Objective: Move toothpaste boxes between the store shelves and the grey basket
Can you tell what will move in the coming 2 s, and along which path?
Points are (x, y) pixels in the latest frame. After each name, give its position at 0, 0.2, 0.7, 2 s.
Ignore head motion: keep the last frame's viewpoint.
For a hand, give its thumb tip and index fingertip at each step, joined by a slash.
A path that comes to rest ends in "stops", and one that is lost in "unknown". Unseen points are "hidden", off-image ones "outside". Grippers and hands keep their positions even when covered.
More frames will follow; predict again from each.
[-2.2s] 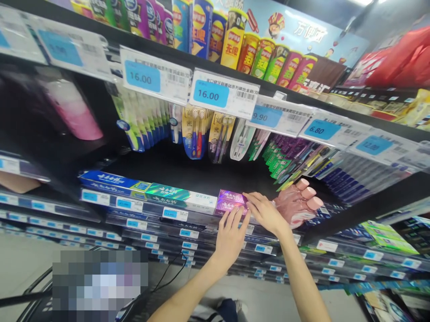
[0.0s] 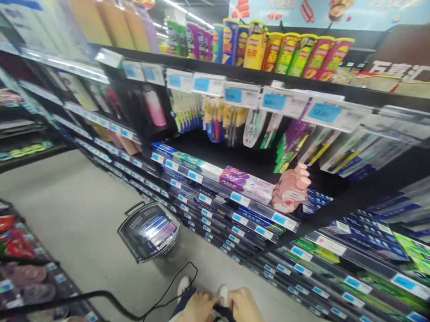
left hand: (211, 318)/(219, 293) (193, 298)/(200, 275) outside/(131, 299) (90, 259)/(97, 253)
right hand: (236, 307)/(230, 314) (223, 287)/(214, 294) (140, 303)/(128, 315) (129, 226)/(125, 232)

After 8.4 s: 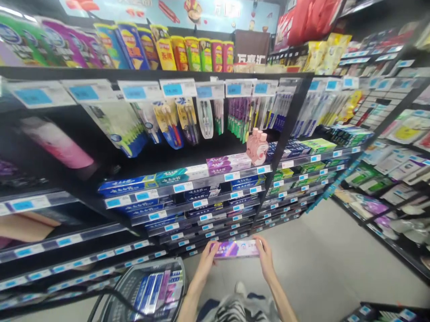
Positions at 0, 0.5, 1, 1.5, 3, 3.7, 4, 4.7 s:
purple and white toothpaste box: (236, 249) (239, 249) (239, 254) (245, 253) (245, 256) (244, 254) stops
left hand: (219, 243)/(220, 245) (231, 250)/(221, 246) (220, 255)/(220, 254) (221, 254)/(224, 250) (231, 264)/(228, 256) (228, 261)/(222, 248) (220, 250)/(223, 252) (220, 249)/(223, 252)
right hand: (257, 241)/(254, 239) (250, 245)/(254, 236) (254, 244)/(253, 239) (260, 243)/(263, 235) (256, 257)/(261, 249) (265, 242)/(260, 238) (263, 240)/(259, 241) (261, 240)/(259, 241)

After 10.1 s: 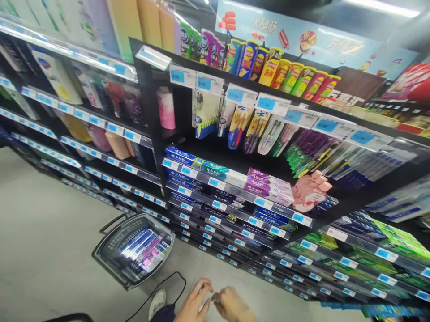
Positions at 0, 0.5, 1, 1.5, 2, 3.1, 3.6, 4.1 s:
left hand: (206, 298)/(213, 294) (187, 287)/(195, 282) (122, 293)/(131, 288) (96, 320)/(105, 315) (117, 297)/(120, 296) (106, 313)/(104, 309) (99, 312)/(95, 307) (97, 321)/(96, 310)
right hand: (216, 301)/(210, 303) (213, 286)/(207, 278) (154, 299)/(146, 300) (137, 276)/(134, 278) (143, 266)/(139, 266) (141, 253)/(150, 252) unknown

